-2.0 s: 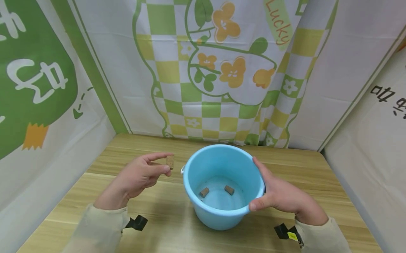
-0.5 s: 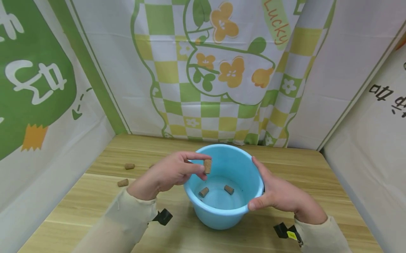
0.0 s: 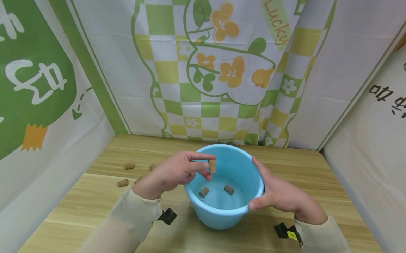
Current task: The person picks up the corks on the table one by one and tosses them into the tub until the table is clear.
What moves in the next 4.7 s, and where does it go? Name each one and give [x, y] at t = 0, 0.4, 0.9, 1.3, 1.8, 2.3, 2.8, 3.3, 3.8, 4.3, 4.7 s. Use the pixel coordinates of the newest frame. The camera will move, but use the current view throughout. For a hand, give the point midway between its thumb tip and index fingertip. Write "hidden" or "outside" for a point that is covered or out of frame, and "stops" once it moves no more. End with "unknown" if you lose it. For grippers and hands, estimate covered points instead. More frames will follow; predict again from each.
brown cork: [213, 167] [231, 208] stops
brown cork: [122, 183] [122, 183] [122, 183] [122, 183] [122, 183] [122, 183] [121, 178] [124, 178] [123, 179] [123, 172] [132, 161]
left hand: [207, 162] [205, 161] [177, 143] [144, 142] [118, 166] [119, 178] [119, 175] [122, 176] [120, 177] [125, 165] [131, 156]

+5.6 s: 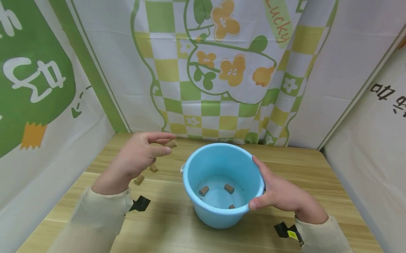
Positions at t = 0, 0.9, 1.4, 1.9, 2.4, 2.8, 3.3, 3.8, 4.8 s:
brown cork: [171, 144] [205, 155] [209, 158] [200, 193] stops
left hand: [170, 144] [203, 155] [206, 158] [212, 152] [199, 149] [163, 136] [140, 149] [135, 165] [135, 174]

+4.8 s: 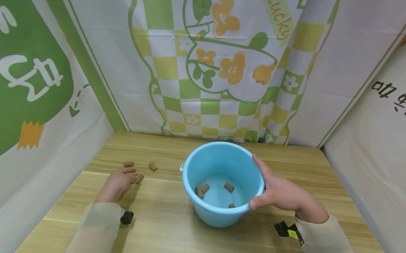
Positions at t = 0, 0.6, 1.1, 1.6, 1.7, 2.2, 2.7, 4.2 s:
brown cork: [139, 179] [146, 180] [152, 171] [159, 158] [160, 156] [178, 150] [194, 151] [214, 193]
left hand: [134, 173] [143, 178] [146, 169] [154, 155] [156, 154] [173, 149] [187, 149] [163, 132]

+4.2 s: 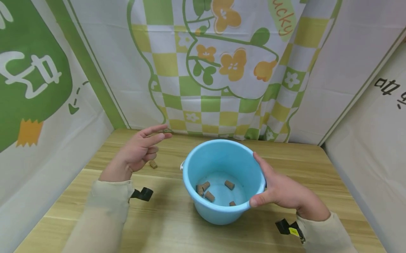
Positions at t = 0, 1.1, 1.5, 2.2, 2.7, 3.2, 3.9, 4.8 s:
brown cork: [153, 164] [153, 164] [153, 164] [155, 166] [158, 167] [154, 167] [153, 167] [174, 144]
left hand: [163, 130] [142, 157] [147, 158] [151, 161] [154, 163] [151, 161] [145, 159] [172, 138]

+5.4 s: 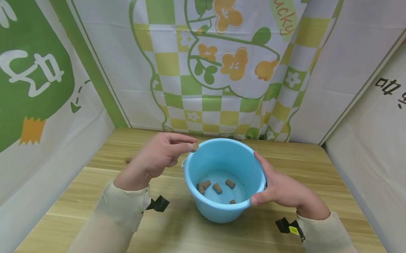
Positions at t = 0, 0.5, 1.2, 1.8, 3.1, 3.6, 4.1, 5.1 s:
brown cork: [195, 146] [203, 154] [205, 185] hidden hidden hidden hidden hidden
brown cork: [129, 160] [129, 160] [129, 160] [129, 160] [129, 160] [133, 160] [137, 164] [138, 166]
left hand: [190, 145] [197, 152] [191, 149] [148, 128] [121, 155] [130, 157] [132, 165] [134, 164]

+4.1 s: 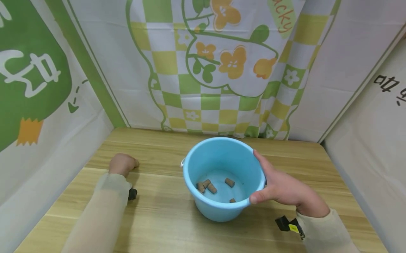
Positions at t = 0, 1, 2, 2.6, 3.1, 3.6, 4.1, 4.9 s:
brown cork: [136, 164] [137, 165] [137, 166] [141, 161] [145, 144] [160, 130] [175, 131] [204, 147]
left hand: [131, 165] [133, 164] [133, 164] [139, 161] [142, 142] [157, 130] [172, 133] [200, 147]

